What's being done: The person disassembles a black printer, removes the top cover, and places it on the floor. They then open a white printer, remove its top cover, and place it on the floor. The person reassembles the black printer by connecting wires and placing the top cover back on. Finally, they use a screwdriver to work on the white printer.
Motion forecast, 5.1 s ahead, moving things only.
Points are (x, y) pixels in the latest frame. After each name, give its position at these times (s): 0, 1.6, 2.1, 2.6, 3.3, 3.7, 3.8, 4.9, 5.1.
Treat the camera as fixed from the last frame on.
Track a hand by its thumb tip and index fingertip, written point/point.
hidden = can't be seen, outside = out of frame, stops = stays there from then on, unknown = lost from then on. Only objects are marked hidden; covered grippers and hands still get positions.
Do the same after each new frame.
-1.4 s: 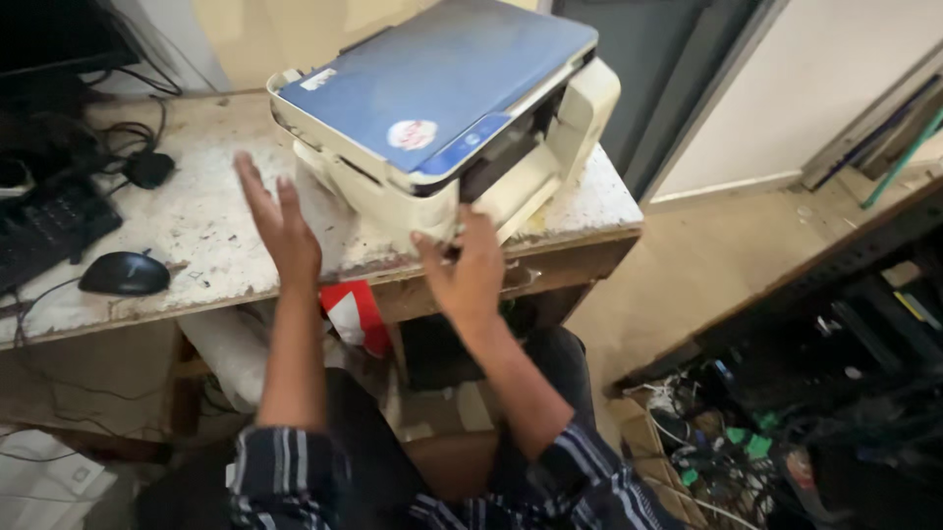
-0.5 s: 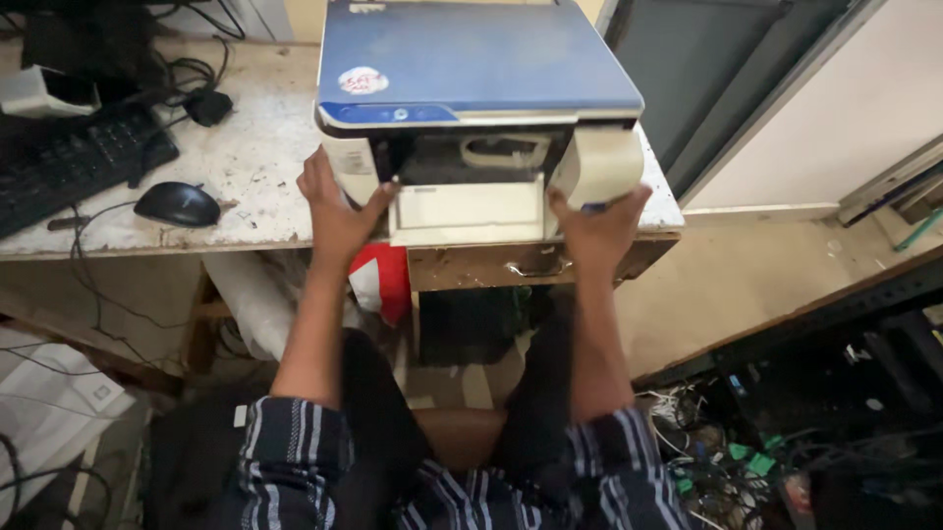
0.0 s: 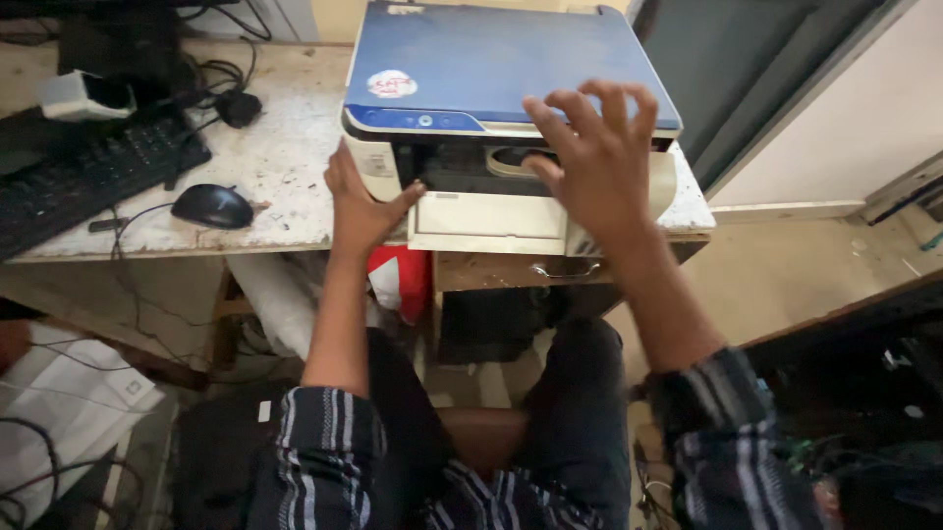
white printer body: (501, 162) (491, 135) (448, 200) (448, 200) (448, 200) (448, 200) (448, 200) (448, 200) (473, 143)
blue printer top cover with black underside: (504, 71) hidden hidden outside (201, 481) (188, 464) (186, 469) (133, 488) (133, 488)
left hand: (422, 190)/(349, 132) (408, 203)/(336, 142) (225, 220)/(178, 176) outside (155, 498)/(143, 498) (173, 459)/(142, 470) (166, 459)/(131, 470) (412, 246)/(329, 211) (395, 234)/(319, 203)

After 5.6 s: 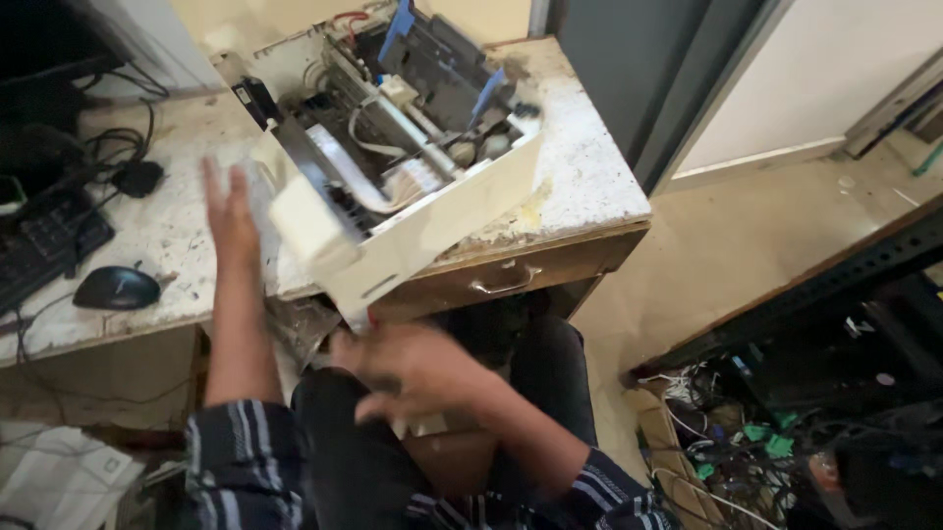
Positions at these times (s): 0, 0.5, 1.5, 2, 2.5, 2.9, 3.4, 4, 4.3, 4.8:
white printer body: (390, 155) (404, 155) (388, 184) (382, 208) (369, 172) (372, 166) (372, 173) (352, 183) (341, 180) (342, 150)
left hand: (233, 164)/(205, 150) (255, 244)/(237, 214) (170, 291)/(204, 247) (173, 273)/(192, 262) (182, 232)/(195, 219) (186, 226)/(191, 221) (179, 231)/(176, 230) (144, 240)/(152, 244) (72, 250)/(108, 252) (151, 138)/(150, 117)
right hand: (366, 405)/(358, 356) (538, 147)/(529, 145) (533, 165)/(519, 182) (504, 208)/(492, 196) (498, 198)/(491, 198) (502, 209)/(497, 199) (500, 221)/(499, 205) (491, 213)/(491, 218) (485, 209)/(482, 206) (517, 132)/(514, 143)

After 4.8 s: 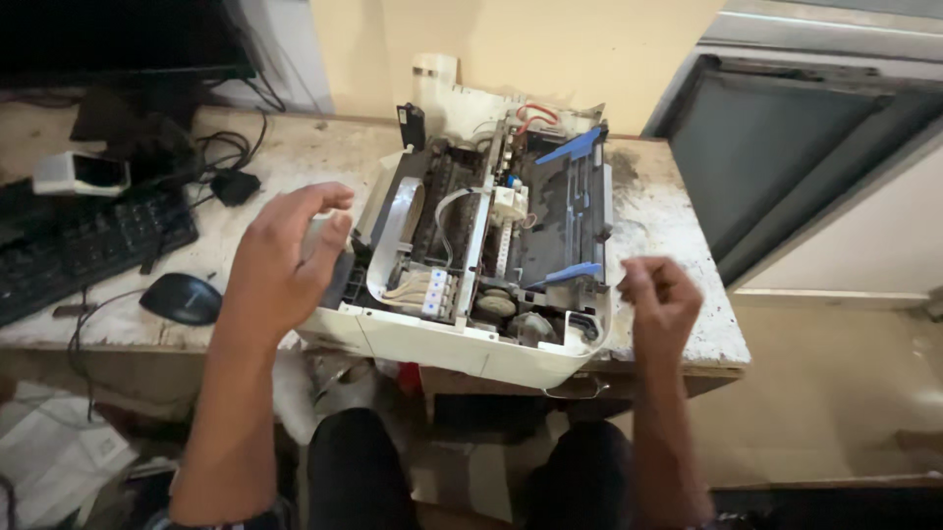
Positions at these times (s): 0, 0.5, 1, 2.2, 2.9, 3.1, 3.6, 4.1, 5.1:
white printer body: (471, 236) (462, 245) (464, 241) (460, 248) (440, 258) stops
left hand: (347, 216)/(346, 194) (329, 224)/(336, 201) (330, 223)/(342, 207) (328, 228)/(339, 211) (322, 226)/(332, 214) (325, 225)/(332, 210) stops
right hand: (635, 261)/(626, 268) (551, 170)/(534, 162) (549, 186)/(517, 193) (517, 187)/(519, 193) (495, 224)/(514, 221) (503, 225)/(518, 225) (508, 229)/(526, 228) (514, 203)/(519, 202) (495, 226)/(496, 232)

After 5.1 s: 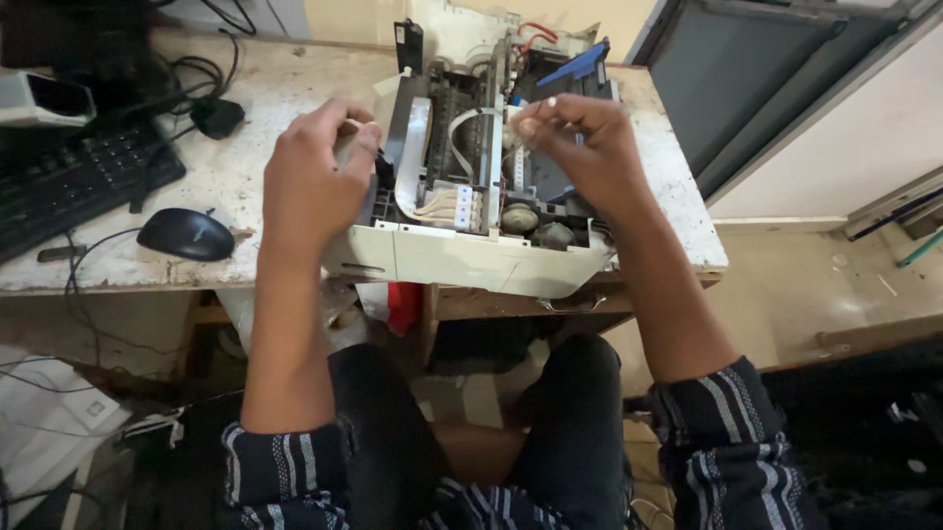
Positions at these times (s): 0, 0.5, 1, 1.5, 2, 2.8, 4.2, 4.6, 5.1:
white printer body: (479, 155) (484, 157) (485, 158) (484, 162) (377, 260) stops
blue printer top cover with black underside: (177, 471) (177, 471) (177, 471) (177, 471) (177, 471) (177, 471) outside outside outside
left hand: (373, 130)/(364, 120) (370, 133)/(359, 120) (373, 137)/(360, 118) (370, 137)/(361, 119) (442, 312)/(427, 298) outside outside outside outside
right hand: (524, 125)/(523, 132) (544, 77)/(550, 65) (525, 73)/(538, 64) (542, 62)/(547, 54) (378, 337)/(374, 308) outside (443, 298)/(446, 288) (328, 381)/(334, 366) (226, 468)/(223, 490)

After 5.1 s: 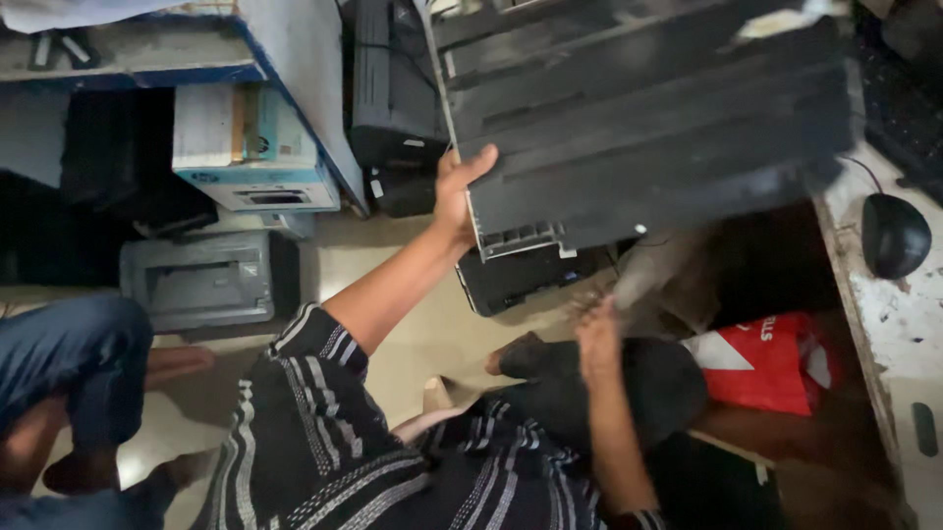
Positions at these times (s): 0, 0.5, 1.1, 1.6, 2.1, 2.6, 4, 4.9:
white printer body: (921, 449) (921, 449) (921, 449) (921, 449) (921, 449) (921, 449) outside hidden
blue printer top cover with black underside: (641, 118) (462, 126) (516, 78) (543, 84) (542, 107) stops
black printer with white sticker: (523, 277) (523, 277) (523, 277) (523, 277) (523, 277) (523, 277) hidden (512, 253)
left hand: (489, 153)/(502, 150) (436, 160)/(434, 161) (502, 95)/(494, 118) (548, 104)/(552, 133) (464, 191)/(449, 191) (501, 306)/(482, 313) outside (545, 218)/(539, 218)
right hand: (611, 287)/(583, 283) (568, 275)/(542, 273) (553, 270)/(532, 270) (556, 250)/(537, 252) (563, 266)/(535, 269) (552, 272)/(532, 272) outside (567, 238)/(569, 267)

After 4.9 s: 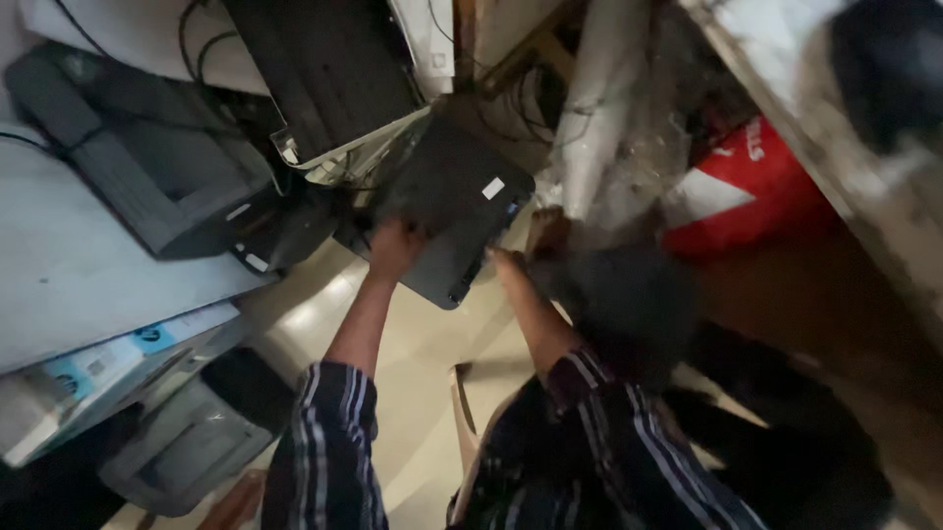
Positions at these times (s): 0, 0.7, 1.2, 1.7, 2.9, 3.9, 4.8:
black printer with white sticker: (442, 213) (454, 208) (431, 259) (415, 297) (501, 333) (767, 522) outside
black plastic tray panel: (390, 213) (390, 213) (384, 271) (289, 339) (304, 374) outside outside
left hand: (431, 214)/(427, 211) (408, 174)/(397, 186) (366, 229)/(356, 244) (325, 266)/(321, 234) (466, 298)/(451, 294) (881, 501)/(730, 367) outside
right hand: (468, 219)/(494, 235) (462, 208)/(479, 217) (466, 254)/(483, 254) (516, 337)/(526, 326) (650, 488)/(654, 444) outside outside

